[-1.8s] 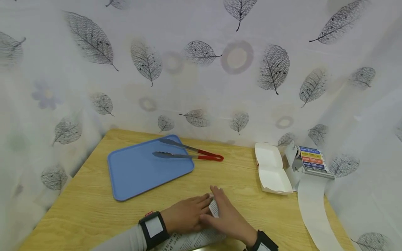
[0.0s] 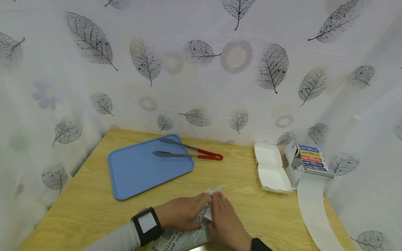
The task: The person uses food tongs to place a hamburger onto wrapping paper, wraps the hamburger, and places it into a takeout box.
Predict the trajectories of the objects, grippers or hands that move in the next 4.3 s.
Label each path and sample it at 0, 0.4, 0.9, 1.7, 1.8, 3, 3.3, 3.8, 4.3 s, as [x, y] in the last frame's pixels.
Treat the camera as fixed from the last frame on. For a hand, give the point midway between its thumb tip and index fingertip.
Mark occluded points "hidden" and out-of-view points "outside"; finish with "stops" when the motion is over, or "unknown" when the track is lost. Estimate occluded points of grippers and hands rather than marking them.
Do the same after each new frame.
hamburger wrapped in newsprint-patterned paper: [200, 230] [202, 230] [204, 226] [207, 221] [207, 221] [213, 221] [213, 222] [216, 223] [210, 223]
left hand: [208, 216] [210, 222] [211, 214] [212, 197] [212, 197] [213, 197] [216, 198] [217, 202] [219, 200]
right hand: [212, 208] [213, 209] [228, 210] [230, 208] [230, 209] [235, 206] [235, 208] stops

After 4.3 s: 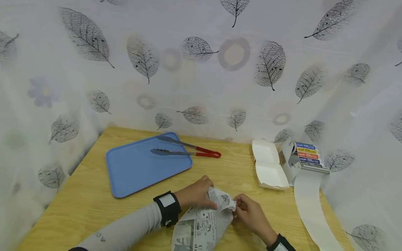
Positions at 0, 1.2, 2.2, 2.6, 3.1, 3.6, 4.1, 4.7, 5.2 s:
left hand: [217, 198] [214, 200] [212, 197] [195, 203] [187, 229] [182, 240] [184, 234] outside [201, 230]
right hand: [233, 206] [237, 211] [215, 216] [216, 216] [215, 217] stops

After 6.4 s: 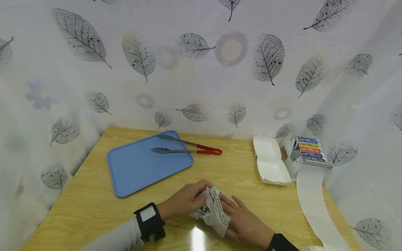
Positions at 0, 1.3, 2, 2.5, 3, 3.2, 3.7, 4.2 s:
left hand: [212, 197] [217, 212] [209, 212] [200, 224] [193, 229] [191, 228] [185, 228] [197, 205]
right hand: [216, 222] [215, 215] [218, 212] [223, 216] [223, 215] [223, 216] [222, 216] [223, 209]

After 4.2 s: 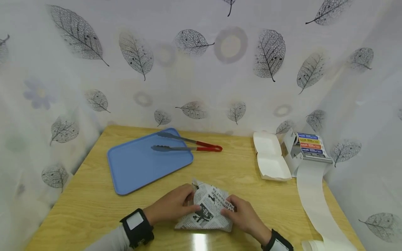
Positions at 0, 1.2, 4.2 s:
left hand: [196, 206] [207, 202] [207, 203]
right hand: [222, 210] [223, 204] [306, 176]

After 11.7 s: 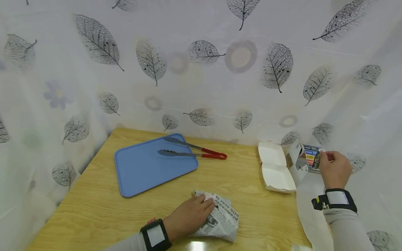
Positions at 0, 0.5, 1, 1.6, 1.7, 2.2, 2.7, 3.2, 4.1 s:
black label sticker: [317, 158] [291, 160] [252, 181] [231, 197] [230, 198] [225, 199] [222, 201] stops
right hand: [325, 154] [301, 152] [255, 170] [227, 185] [225, 186] [220, 187] [216, 191] [215, 191] [214, 195]

